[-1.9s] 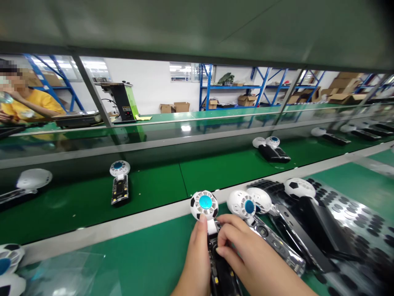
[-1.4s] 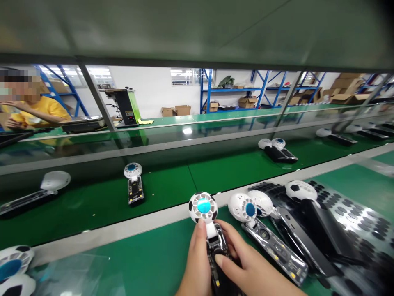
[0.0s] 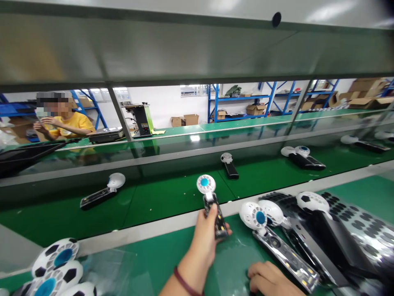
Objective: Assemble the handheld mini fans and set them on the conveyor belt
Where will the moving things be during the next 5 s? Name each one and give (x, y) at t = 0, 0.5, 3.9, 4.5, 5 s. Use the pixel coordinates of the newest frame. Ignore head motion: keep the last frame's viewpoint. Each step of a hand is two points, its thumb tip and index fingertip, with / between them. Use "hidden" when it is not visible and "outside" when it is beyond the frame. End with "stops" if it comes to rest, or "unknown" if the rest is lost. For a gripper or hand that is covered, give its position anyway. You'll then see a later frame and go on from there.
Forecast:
white and black mini fan: (211, 206) (229, 224) (306, 166) stops
white and black mini fan: (103, 192) (103, 192) hidden (234, 234) (228, 234)
left hand: (214, 204)/(214, 210) (218, 224)/(221, 225) unknown

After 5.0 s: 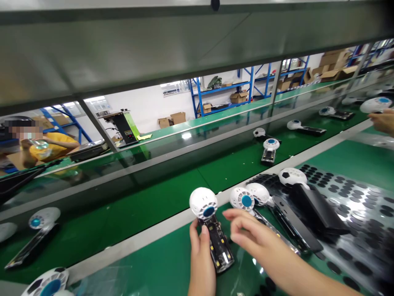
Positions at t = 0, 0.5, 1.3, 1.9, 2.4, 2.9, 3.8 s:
white and black mini fan: (211, 229) (214, 231) (213, 230) (213, 230) (213, 230) (214, 230) (194, 170)
left hand: (203, 223)/(200, 218) (204, 227)/(201, 220) (202, 227)/(200, 221) (202, 228)/(199, 223) (202, 227)/(200, 224) (201, 231)/(200, 226) (230, 263)/(218, 234)
right hand: (233, 235)/(236, 245) (219, 227)/(216, 231) (218, 227)/(212, 228) (217, 229)/(215, 232) (216, 229)/(215, 232) (213, 234)/(207, 210) (195, 161)/(195, 158)

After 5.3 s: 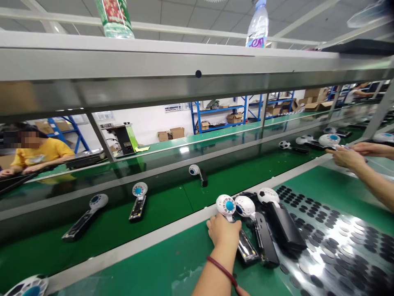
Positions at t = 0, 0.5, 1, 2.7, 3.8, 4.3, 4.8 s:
white and black mini fan: (236, 228) (207, 242) (191, 250) (189, 234) (216, 176) stops
white and black mini fan: (139, 201) (139, 201) (139, 201) (139, 201) (179, 225) (188, 246) (189, 242)
left hand: (237, 222)/(229, 218) (211, 228)/(213, 227) (185, 232)/(201, 238) (191, 237)/(185, 229) (174, 204)/(192, 209) (187, 216)/(194, 219) (189, 217)/(194, 219)

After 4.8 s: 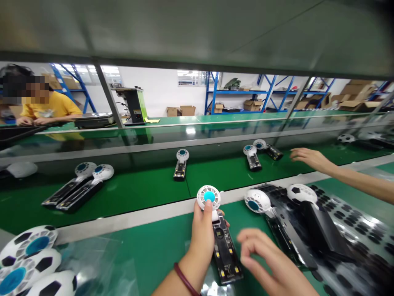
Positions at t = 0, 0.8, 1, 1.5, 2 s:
right hand: (239, 246)/(240, 255) (225, 228)/(224, 234) stops

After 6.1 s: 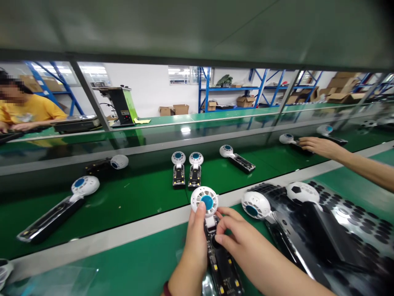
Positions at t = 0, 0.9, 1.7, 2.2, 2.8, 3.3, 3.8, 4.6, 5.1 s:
white and black mini fan: (214, 234) (210, 226) (260, 158) stops
white and black mini fan: (195, 169) (195, 169) (218, 163) (204, 217) (216, 219) (218, 221) (217, 220) (218, 219) (182, 197)
white and black mini fan: (179, 169) (179, 169) (179, 169) (179, 169) (179, 169) (179, 169) (179, 169) (179, 169) (248, 149)
left hand: (201, 202)/(210, 198) (190, 205)/(196, 197) (193, 201)/(200, 199) (200, 202)/(204, 205) (204, 205)/(208, 198) (206, 205)/(209, 195) (205, 205)/(208, 196) (205, 206)/(206, 200) unknown
right hand: (219, 236)/(221, 243) (217, 229)/(212, 206) (215, 173)/(216, 167) unknown

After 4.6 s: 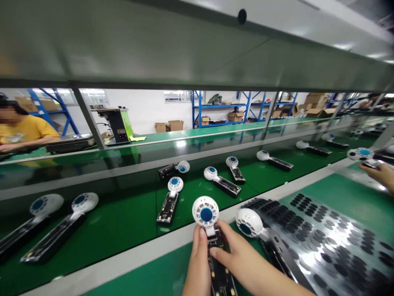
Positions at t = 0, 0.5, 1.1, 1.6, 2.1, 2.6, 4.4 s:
white and black mini fan: (214, 241) (178, 219) (141, 198) (152, 201) stops
white and black mini fan: (235, 169) (240, 165) (229, 175) (204, 276) (213, 280) (212, 271) hidden
white and black mini fan: (171, 200) (171, 200) (171, 200) (171, 200) (171, 200) (171, 200) (235, 175)
right hand: (216, 253)/(207, 227) (235, 173)/(235, 170) (242, 202)/(233, 195) unknown

